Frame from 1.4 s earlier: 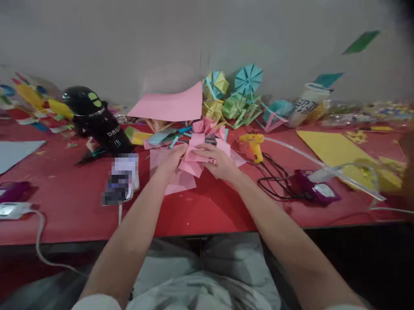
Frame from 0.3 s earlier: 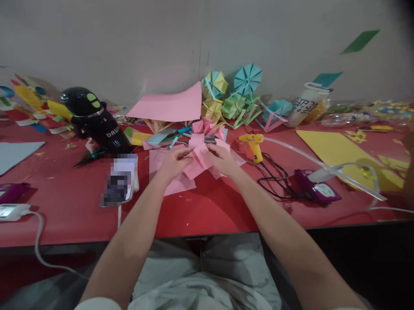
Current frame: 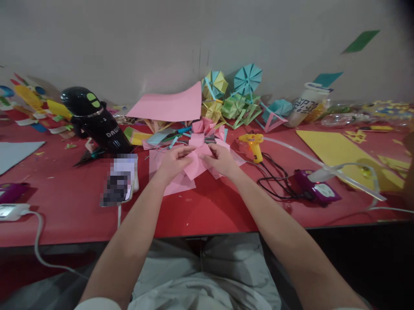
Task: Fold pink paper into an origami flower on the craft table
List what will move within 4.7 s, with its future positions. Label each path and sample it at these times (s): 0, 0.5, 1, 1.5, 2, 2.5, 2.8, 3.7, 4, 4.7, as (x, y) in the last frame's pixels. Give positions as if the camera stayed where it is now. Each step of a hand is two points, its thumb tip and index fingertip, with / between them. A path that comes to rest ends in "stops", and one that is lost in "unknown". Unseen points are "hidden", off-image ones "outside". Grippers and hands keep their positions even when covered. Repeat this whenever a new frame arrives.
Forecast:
left hand: (194, 159)/(197, 148) (197, 155)/(197, 149) (195, 157)/(199, 149) (201, 154)/(201, 151) (199, 154)/(196, 151) (200, 153)/(194, 152) (199, 154)/(193, 153) (199, 158)/(195, 157) (199, 155)/(194, 156) (197, 152)/(194, 156)
right hand: (199, 156)/(201, 153) (196, 157)/(197, 152) (197, 160)/(199, 154) (195, 162)/(198, 155) (196, 161)/(198, 155) (199, 153)/(200, 155) (199, 153)/(201, 157) (202, 151)/(207, 159) (203, 150)/(207, 157) (200, 155)/(205, 161)

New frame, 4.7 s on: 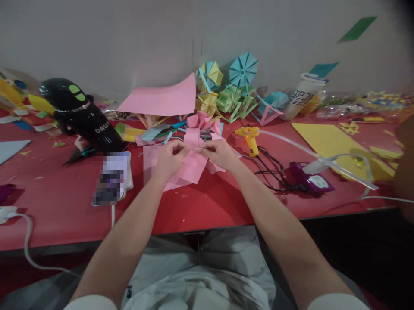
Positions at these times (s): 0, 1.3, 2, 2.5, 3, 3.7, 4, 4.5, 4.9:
left hand: (192, 148)/(188, 152) (191, 147)/(188, 150) (191, 152)/(190, 148) (190, 148)/(188, 145) (194, 150)/(189, 151) (196, 151)/(190, 153) (195, 152)/(189, 152) (185, 145)/(181, 146) (185, 151)/(186, 139)
right hand: (194, 150)/(200, 156) (199, 154)/(192, 146) (193, 151)/(190, 144) (193, 151)/(198, 153) (193, 147)/(199, 153) (192, 147)/(198, 153) (193, 147)/(198, 153) (193, 153)/(198, 154) (190, 159)/(190, 142)

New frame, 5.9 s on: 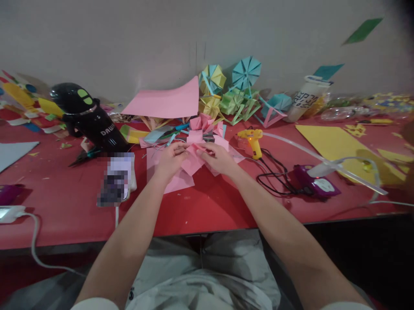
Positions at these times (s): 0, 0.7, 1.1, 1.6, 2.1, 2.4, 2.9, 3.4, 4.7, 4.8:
partly folded pink paper: (193, 158) (197, 161) (197, 161) (196, 161) (196, 162) (197, 161) (198, 157) (194, 147) (200, 147) (200, 147)
left hand: (189, 154)/(189, 147) (195, 160)/(190, 151) (195, 158)/(195, 151) (192, 158)/(193, 154) (191, 155)/(193, 152) (193, 152)/(195, 152) (194, 147)/(191, 153) (180, 142)/(183, 147) (196, 145)/(199, 153) (196, 145)/(197, 154)
right hand: (197, 152)/(196, 151) (204, 147)/(209, 145) (204, 147)/(207, 144) (202, 146)/(206, 152) (196, 153)/(200, 155) (196, 153)/(207, 158) (197, 153)/(203, 160) (193, 153)/(195, 151) (204, 150)/(202, 152) (205, 150)/(200, 150)

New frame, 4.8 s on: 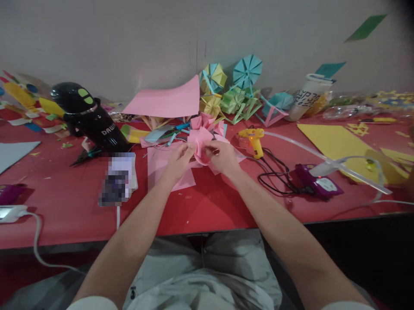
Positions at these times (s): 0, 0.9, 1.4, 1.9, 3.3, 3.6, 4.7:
partly folded pink paper: (201, 146) (200, 153) (197, 150) (193, 144) (191, 144) (192, 147) (197, 148)
left hand: (197, 144)/(198, 154) (196, 153)/(196, 157) (191, 147)/(188, 152) (189, 142)/(187, 147) (184, 142)/(178, 143) (194, 147)/(182, 148) (194, 146)/(191, 146)
right hand: (206, 150)/(201, 149) (198, 152)/(195, 152) (195, 153)/(187, 150) (192, 154)/(186, 150) (200, 149)/(206, 155) (200, 151)/(205, 155) (203, 150)/(215, 156)

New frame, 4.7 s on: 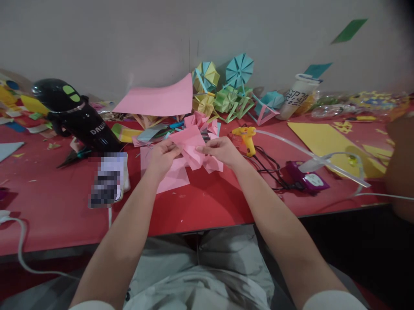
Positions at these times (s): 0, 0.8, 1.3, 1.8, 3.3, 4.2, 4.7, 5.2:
partly folded pink paper: (190, 147) (195, 151) (190, 154) (189, 156) (194, 164) (192, 161) stops
left hand: (186, 145)/(184, 145) (187, 156)/(189, 151) (190, 150)/(187, 148) (182, 145)/(182, 146) (193, 156)/(194, 156) (188, 154)/(188, 153) (186, 152)/(188, 148) (187, 153)/(188, 148)
right hand: (196, 149)/(208, 155) (201, 140)/(204, 139) (194, 149)/(199, 145) (196, 149)/(191, 145) (195, 154)/(200, 156) (195, 148)/(195, 149) (189, 155)/(187, 154) (190, 152)/(188, 153)

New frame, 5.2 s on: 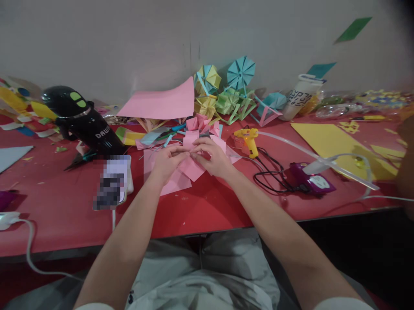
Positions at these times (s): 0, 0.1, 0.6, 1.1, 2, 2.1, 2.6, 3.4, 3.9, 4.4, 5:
right hand: (192, 154)/(191, 156) (192, 154)/(191, 156) (193, 155)/(200, 155) (196, 150)/(198, 148) (200, 144)/(204, 152) (199, 146)/(203, 153) (203, 146)/(204, 152) (202, 146)/(203, 151) (201, 146)/(202, 152) (203, 145)/(203, 150) (199, 144)/(207, 154)

